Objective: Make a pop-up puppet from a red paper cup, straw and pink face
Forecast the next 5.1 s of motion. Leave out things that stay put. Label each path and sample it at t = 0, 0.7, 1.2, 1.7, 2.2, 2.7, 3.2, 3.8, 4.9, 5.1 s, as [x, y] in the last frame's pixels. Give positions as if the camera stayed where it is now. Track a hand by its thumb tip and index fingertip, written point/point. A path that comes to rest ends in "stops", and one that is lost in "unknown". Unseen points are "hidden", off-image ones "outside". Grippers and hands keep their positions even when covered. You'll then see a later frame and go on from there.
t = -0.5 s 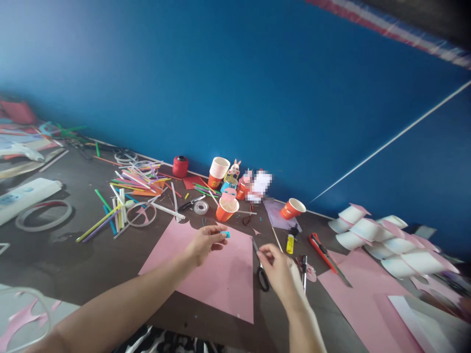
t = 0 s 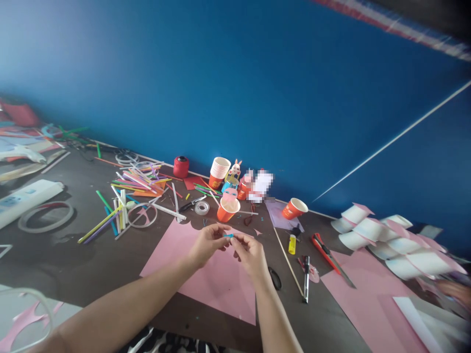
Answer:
blue paper scrap: hidden hidden hidden hidden hidden hidden hidden hidden [214, 234] [196, 223]
left hand: [232, 238]/[231, 229] [233, 240]/[231, 234] [232, 240]/[231, 238] [235, 243]/[231, 243] [233, 241]/[228, 246] [234, 244]/[229, 247] [233, 243]/[230, 244] [234, 242]/[231, 243] [229, 253]/[235, 246] [217, 226]/[215, 212]
right hand: [232, 238]/[229, 238] [234, 241]/[230, 240] [236, 241]/[231, 242] [236, 240]/[230, 242] [235, 241]/[233, 243] [235, 240]/[235, 245] stops

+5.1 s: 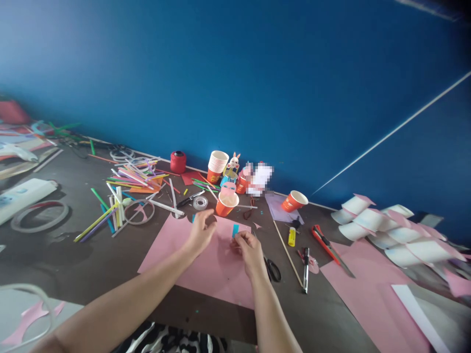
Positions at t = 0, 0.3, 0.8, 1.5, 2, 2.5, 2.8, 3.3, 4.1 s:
black-handled scissors: [271, 267] [271, 267] [271, 267] [271, 267] [267, 257] [260, 265] [243, 264] [238, 261] [239, 262]
small blue paper piece: [235, 230] [233, 229] [231, 229] [232, 229] [224, 222] [225, 223] [226, 224] [230, 231] [230, 232]
blue paper scrap: [194, 219] [188, 206] stops
left hand: [214, 221]/[212, 207] [233, 238]/[232, 233] [231, 234]/[229, 239] [232, 234]/[230, 237] [225, 226]/[221, 230] [225, 227]/[221, 230] [224, 229]/[222, 231] [228, 236]/[225, 238] [228, 236]/[225, 238]
right hand: [234, 233]/[236, 238] [234, 234]/[234, 238] [232, 234]/[232, 242] [232, 234]/[231, 240] [267, 262]/[269, 262] [262, 269]/[260, 269] [240, 271]/[243, 274] [235, 266]/[239, 270] [235, 268]/[239, 270]

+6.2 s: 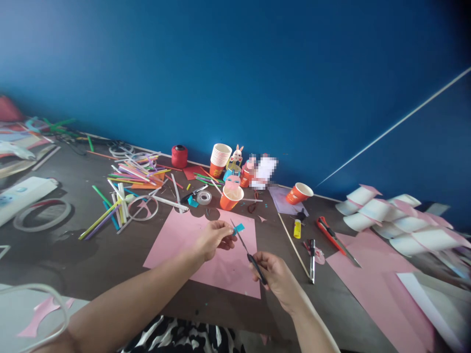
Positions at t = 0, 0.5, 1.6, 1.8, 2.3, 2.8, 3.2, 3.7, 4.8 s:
right hand: [247, 262]/[251, 266] [247, 262]/[252, 266] [250, 262]/[256, 266] [252, 263]/[258, 266] [257, 265]/[263, 266] [260, 262]/[266, 264] stops

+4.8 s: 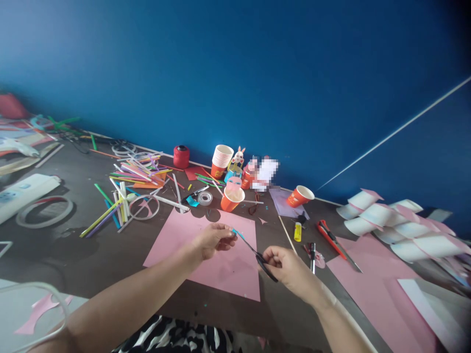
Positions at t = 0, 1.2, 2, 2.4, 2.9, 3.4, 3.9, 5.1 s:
right hand: [259, 262]/[265, 266] [262, 266]/[268, 269] [267, 269]/[274, 269] [270, 268]/[275, 268] [262, 262]/[267, 265] [254, 264]/[260, 266] [253, 265]/[261, 268] [261, 268]/[269, 270]

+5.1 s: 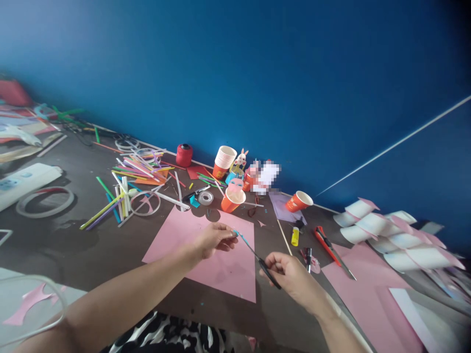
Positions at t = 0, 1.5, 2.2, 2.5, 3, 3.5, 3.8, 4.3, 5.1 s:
black-handled scissors: [261, 261] [242, 250] [240, 250] [241, 250] [242, 249] [250, 234] [243, 230] [243, 230] [239, 237]
right hand: [259, 270]/[266, 272] [238, 254]/[243, 257] [238, 255]/[243, 255] [238, 256]/[244, 257] [236, 256]/[244, 258] [243, 240]/[247, 236] [239, 234]/[243, 229] [241, 235]/[242, 230] [234, 246]/[232, 246]

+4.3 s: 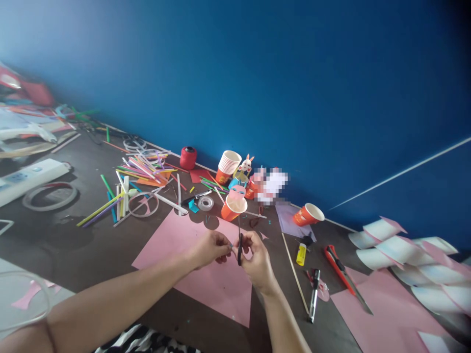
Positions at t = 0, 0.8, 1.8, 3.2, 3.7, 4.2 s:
black-handled scissors: [240, 242] [235, 250] [243, 241] [243, 243] [233, 249] [232, 248]
small blue paper piece: [231, 246] [234, 244] [232, 246] [228, 233] [225, 226] [225, 227]
left hand: [234, 248]/[231, 252] [234, 245]/[233, 249] [232, 245]/[231, 249] [230, 234]/[226, 236] [225, 227]/[222, 229] [226, 227]/[221, 231]
right hand: [238, 247]/[239, 243] [229, 259]/[227, 258] [234, 249]/[234, 246] [231, 248]/[233, 249] [227, 255]/[227, 262] [227, 252]/[227, 261]

